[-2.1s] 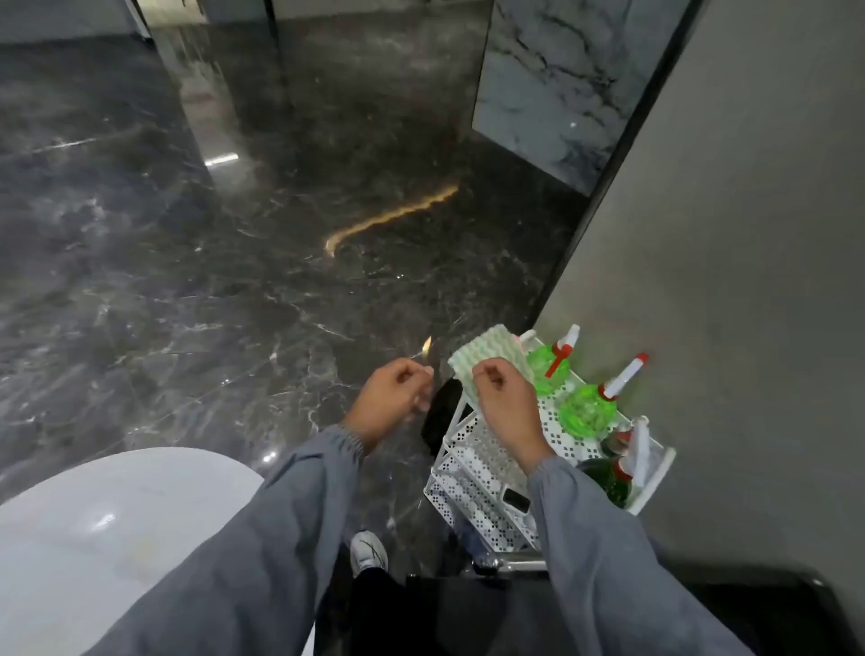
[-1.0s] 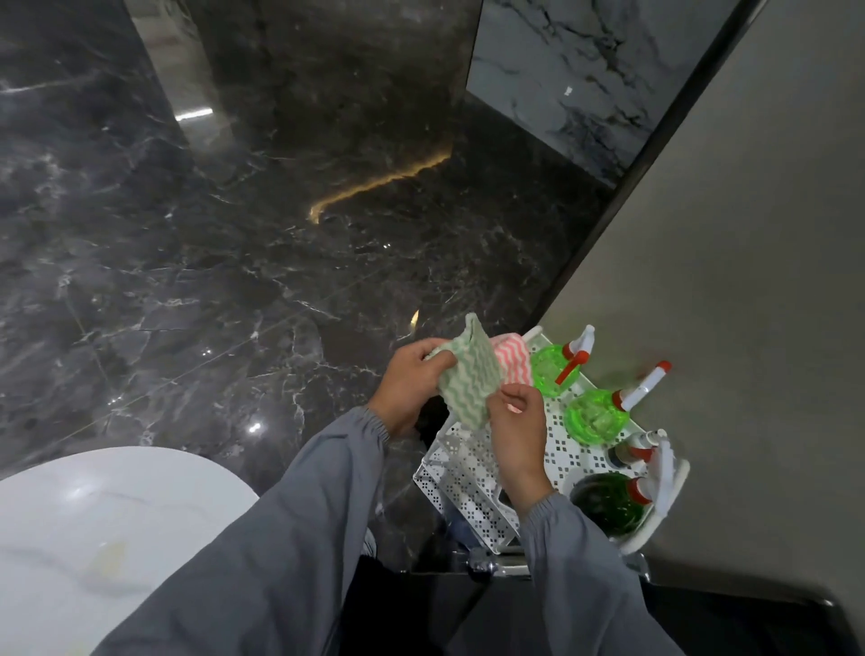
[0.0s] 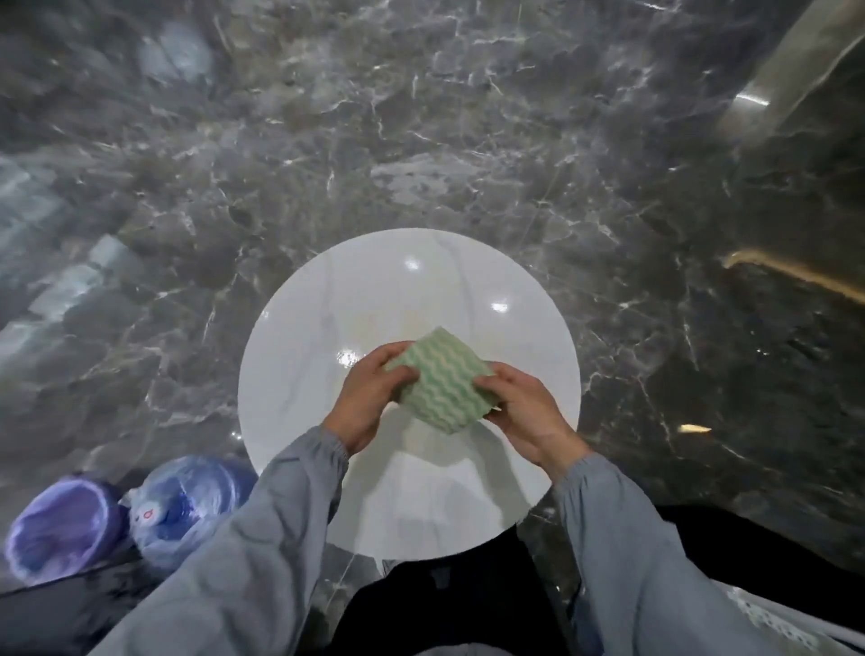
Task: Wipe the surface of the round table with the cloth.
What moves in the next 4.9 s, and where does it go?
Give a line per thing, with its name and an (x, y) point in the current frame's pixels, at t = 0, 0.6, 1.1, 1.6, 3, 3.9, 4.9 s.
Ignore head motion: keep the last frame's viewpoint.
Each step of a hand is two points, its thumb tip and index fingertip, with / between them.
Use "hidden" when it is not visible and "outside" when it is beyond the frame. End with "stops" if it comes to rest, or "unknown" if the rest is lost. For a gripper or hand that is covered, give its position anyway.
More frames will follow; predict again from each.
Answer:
green and white zigzag cloth: (443, 380) (373, 404) (370, 497) (381, 506) (454, 533) (522, 440) (445, 471)
left hand: (413, 378)/(421, 355) (354, 409)/(354, 404) (337, 496)/(347, 489) (347, 525)/(353, 507) (368, 498)/(363, 488) stops
right hand: (477, 384)/(468, 374) (410, 398)/(395, 395) (392, 508)/(375, 496) (363, 509)/(344, 481) (437, 536)/(422, 498) (497, 437)/(497, 404) (425, 476)/(413, 443)

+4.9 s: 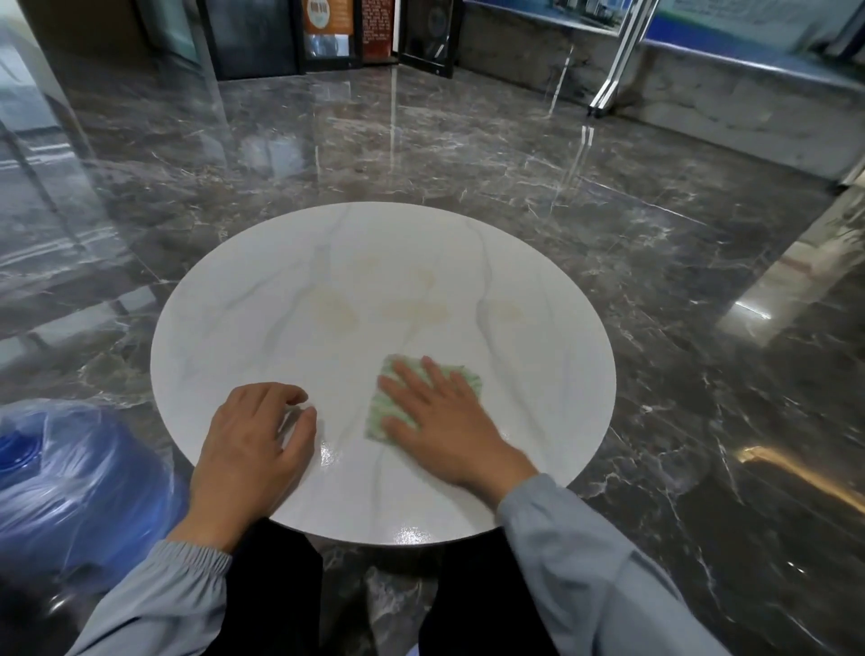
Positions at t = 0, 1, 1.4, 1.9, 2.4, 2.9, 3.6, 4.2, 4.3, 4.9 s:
green and white zigzag cloth: (422, 403) (536, 360) (352, 414) (545, 363) (504, 386) (498, 439) (429, 461) (288, 410) (256, 380) (285, 423)
left hand: (304, 414)/(298, 405) (300, 409)/(296, 403) (284, 403)/(280, 396) (296, 405)/(290, 402) (304, 412)/(298, 400) (303, 409)/(296, 400) (239, 402)/(246, 388) (130, 375)/(132, 348) stops
right hand: (388, 418)/(384, 375) (504, 357)/(509, 330) (312, 442)/(307, 394) (510, 358)/(518, 331) (473, 391)/(475, 355) (464, 455)/(460, 406) (391, 485)/(382, 430) (251, 440)/(239, 393) (214, 406)/(206, 366) (249, 459)/(226, 413)

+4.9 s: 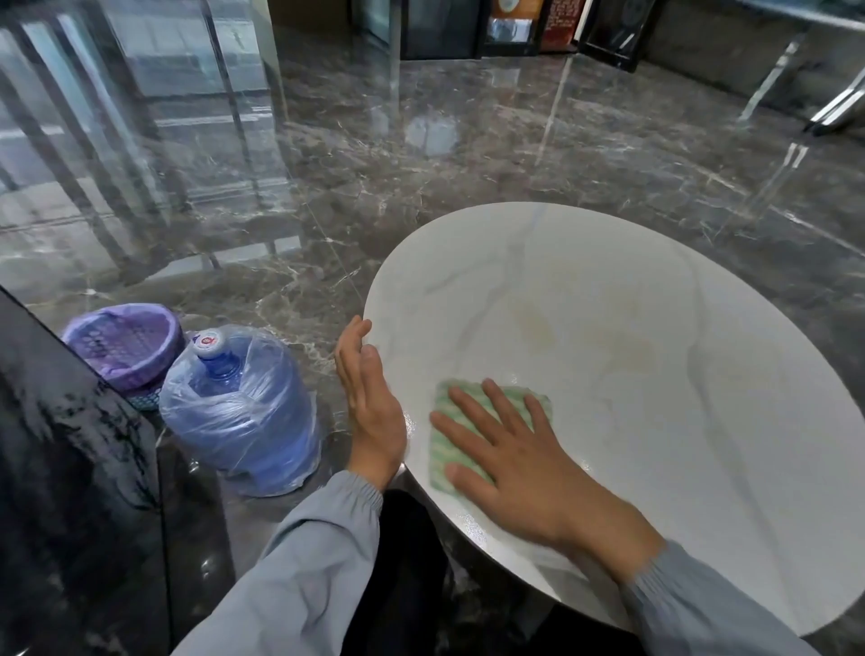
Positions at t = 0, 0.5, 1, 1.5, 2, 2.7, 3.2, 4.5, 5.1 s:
green and white zigzag cloth: (488, 436) (447, 387) (425, 322) (514, 465) (456, 389) (570, 553) (619, 549) (600, 529) (661, 515)
left hand: (362, 351)/(367, 323) (369, 349)/(370, 323) (372, 350)/(372, 321) (368, 351)/(374, 333) (383, 351)/(383, 338) (511, 423)/(501, 421) (509, 436)/(495, 423) (509, 450)/(501, 445) (508, 448)/(501, 443)
right hand: (449, 462)/(432, 407) (410, 417)/(395, 373) (386, 336)/(379, 304) (475, 506)/(454, 450) (413, 410)/(404, 367) (526, 579)/(514, 504) (567, 558)/(560, 491) (555, 548)/(545, 482) (610, 528)/(598, 470)

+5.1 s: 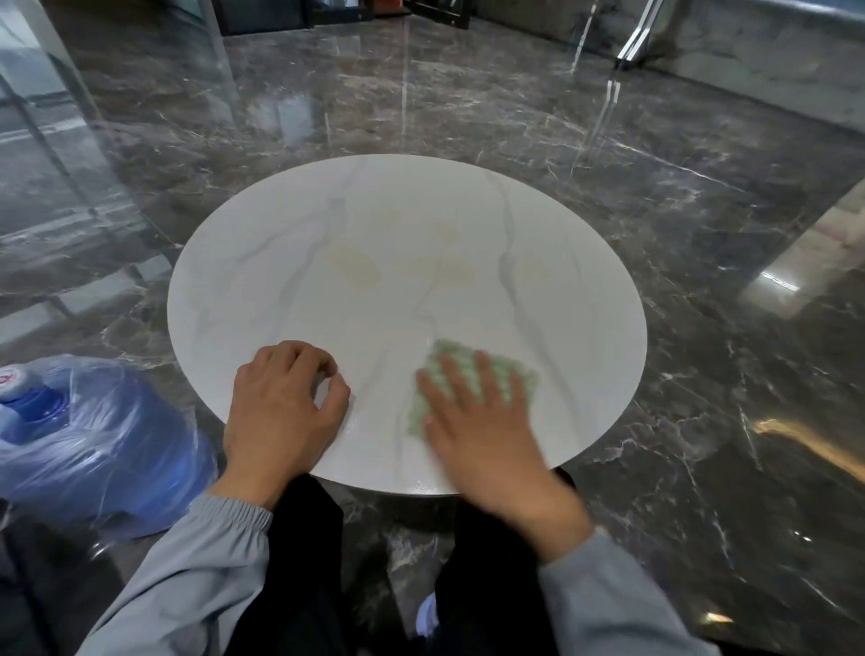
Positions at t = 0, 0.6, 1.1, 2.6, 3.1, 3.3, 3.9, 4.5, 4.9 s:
green and white zigzag cloth: (473, 395) (527, 373) (602, 356) (512, 400) (580, 383) (535, 394) (578, 392) (511, 439) (411, 457)
right hand: (430, 419)/(423, 376) (487, 384)/(485, 347) (572, 360)/(573, 327) (475, 422)/(457, 380) (556, 393)/(558, 348) (503, 410)/(509, 356) (556, 398)/(556, 354) (489, 458)/(480, 405) (382, 476)/(376, 421)

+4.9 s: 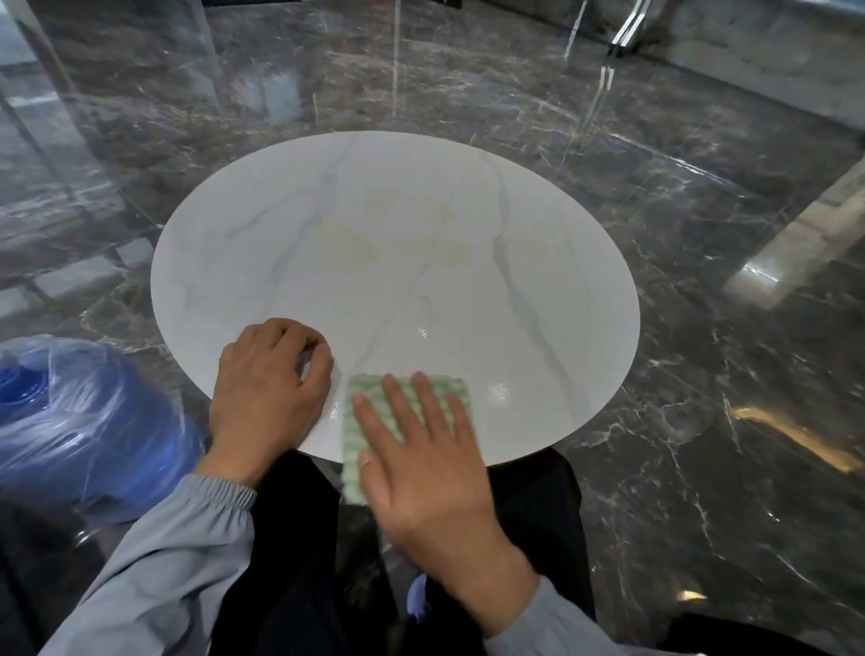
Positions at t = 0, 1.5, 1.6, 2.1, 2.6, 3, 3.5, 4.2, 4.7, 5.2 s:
green and white zigzag cloth: (406, 436) (409, 395) (471, 366) (513, 336) (598, 313) (395, 370) (552, 307) (562, 324) (565, 334) (504, 417)
right hand: (376, 455)/(370, 400) (384, 411)/(361, 357) (450, 373)/(437, 330) (494, 339)/(474, 307) (581, 308)/(575, 297) (372, 389)/(345, 341) (527, 303)/(526, 279) (538, 329)/(532, 293) (546, 337)/(537, 318) (484, 437)/(460, 382)

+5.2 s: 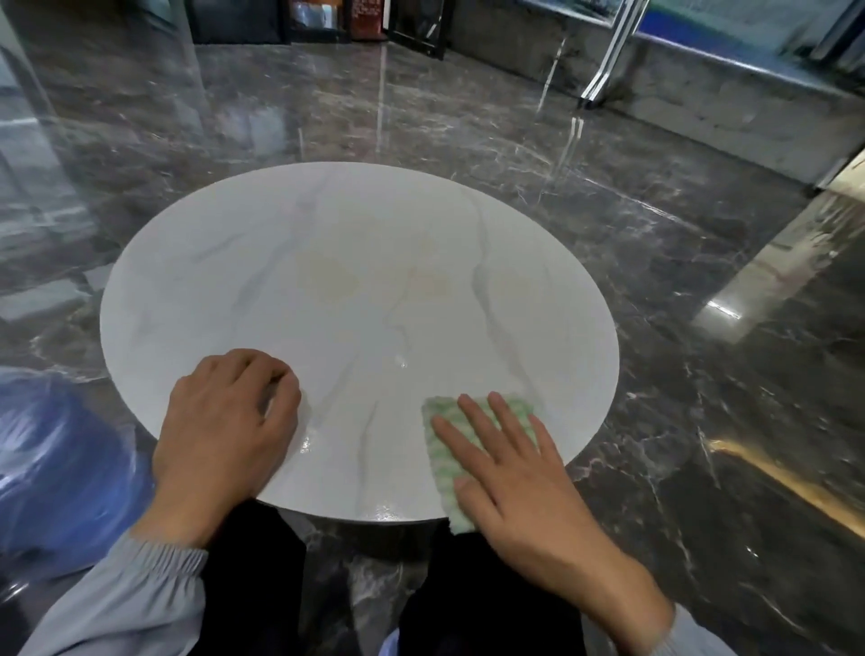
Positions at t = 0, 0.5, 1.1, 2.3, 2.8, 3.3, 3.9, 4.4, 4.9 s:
green and white zigzag cloth: (484, 457) (565, 327) (552, 360) (368, 463) (325, 470) (335, 463) (222, 388) (188, 360) (258, 409)
left hand: (278, 386)/(282, 392) (280, 388)/(284, 392) (280, 385)/(284, 392) (263, 370)/(274, 372) (267, 370)/(278, 372) (367, 456)/(361, 422) (260, 394)/(268, 339) (221, 354)/(234, 311) (288, 411)/(310, 356)
right hand: (463, 480)/(438, 418) (546, 330)/(543, 301) (523, 354)/(523, 328) (348, 477)/(326, 408) (289, 492)/(276, 416) (415, 434)/(404, 413) (387, 445)/(389, 411) (366, 442)/(389, 390) (362, 445)/(382, 392)

